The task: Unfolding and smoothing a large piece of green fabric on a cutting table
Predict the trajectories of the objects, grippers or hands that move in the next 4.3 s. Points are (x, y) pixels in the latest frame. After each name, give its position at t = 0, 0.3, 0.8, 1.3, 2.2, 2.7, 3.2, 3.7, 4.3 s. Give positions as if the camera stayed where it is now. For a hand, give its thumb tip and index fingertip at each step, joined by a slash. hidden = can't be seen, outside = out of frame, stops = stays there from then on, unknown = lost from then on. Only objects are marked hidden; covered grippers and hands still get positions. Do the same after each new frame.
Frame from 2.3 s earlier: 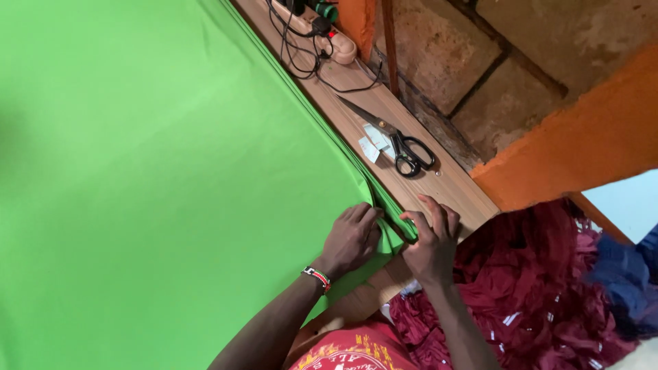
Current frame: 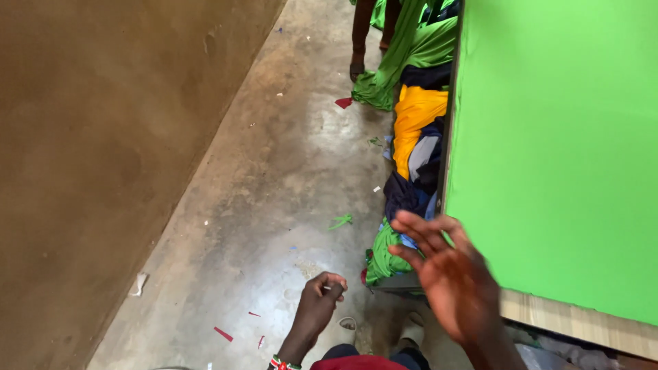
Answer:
long loose piece of green fabric: (391, 62) (391, 62) (391, 62) (391, 62) (370, 136) (391, 227) (343, 297) (352, 296) (243, 270)
left hand: (341, 286)/(346, 287) (346, 278)/(352, 278) (324, 305)/(330, 306) (323, 269)/(322, 267) (371, 280)/(378, 284) (382, 327)/(368, 325) outside outside/(309, 357) (214, 339)/(213, 353)
right hand: (455, 250)/(436, 229) (426, 203)/(426, 212) (412, 209)/(406, 223) (423, 209)/(419, 206) (372, 216)/(372, 221) (385, 296)/(382, 286) outside (426, 293)/(417, 290) (367, 221)/(367, 219)

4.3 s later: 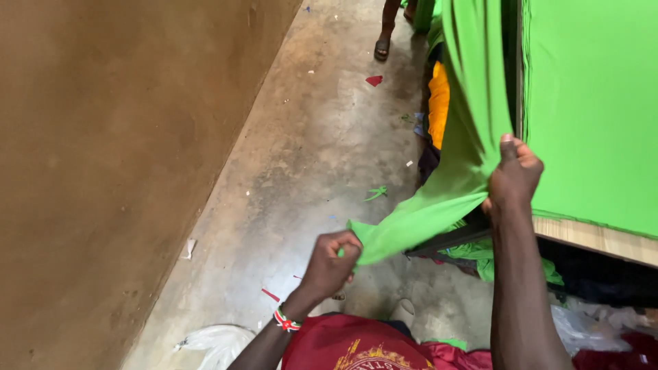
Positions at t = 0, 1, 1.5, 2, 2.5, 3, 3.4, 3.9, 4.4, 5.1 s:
long loose piece of green fabric: (468, 144) (420, 133) (420, 150) (418, 106) (416, 91) (396, 142) (401, 104) (435, 106) (459, 84) (427, 142)
left hand: (355, 249)/(359, 258) (381, 233)/(398, 228) (348, 266)/(352, 265) (328, 188)/(333, 180) (417, 277)/(421, 276) (379, 265)/(386, 261) (412, 249)/(412, 242) (419, 227)/(404, 222) (422, 213)/(420, 220) (297, 231)/(307, 223)
right hand: (507, 138)/(498, 141) (454, 204)/(467, 214) unknown

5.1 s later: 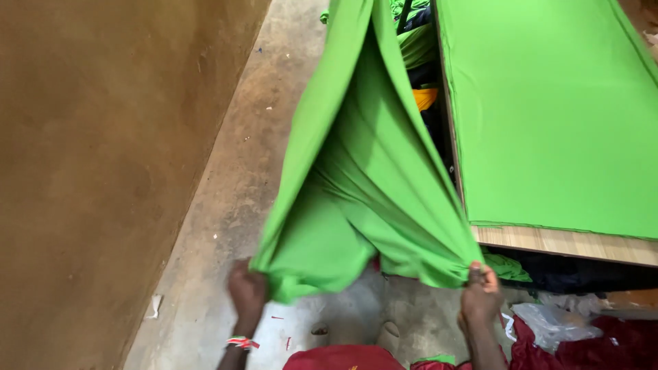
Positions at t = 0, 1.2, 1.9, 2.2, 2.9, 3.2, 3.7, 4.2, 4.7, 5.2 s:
long loose piece of green fabric: (360, 175) (358, 194) (360, 191) (370, 177) (351, 188) (340, 187) (337, 178) (337, 175) (349, 154) (344, 139)
left hand: (255, 274)/(265, 264) (363, 275)/(365, 280) (369, 282)/(356, 298) (364, 287)/(362, 283) (360, 294)/(356, 297) (354, 293)/(354, 301) (349, 294)/(352, 303) (344, 287)/(349, 298) (351, 268)/(353, 276) (346, 236)/(340, 231)
right hand: (476, 262)/(471, 264) (378, 282)/(384, 265) (372, 298)/(379, 291) (372, 302)/(376, 291) (358, 310)/(362, 310) (353, 314)/(355, 308) (352, 309)/(354, 305) (349, 307)/(350, 302) (363, 291)/(355, 279) (349, 223)/(357, 226)

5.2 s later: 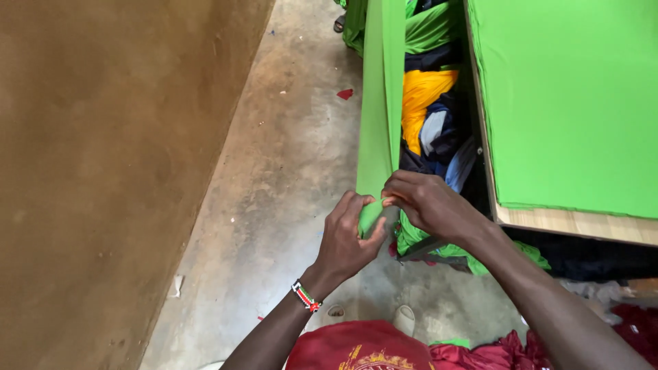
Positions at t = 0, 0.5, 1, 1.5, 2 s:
long loose piece of green fabric: (380, 113) (377, 100) (383, 105) stops
left hand: (380, 212)/(375, 207) (382, 199)/(379, 200) (388, 189)/(386, 193) (396, 213)/(391, 219) (397, 208)/(393, 213)
right hand: (383, 199)/(390, 203) (386, 185)/(390, 188) (394, 176)/(390, 179) (373, 228)/(385, 222) (383, 223)/(393, 232)

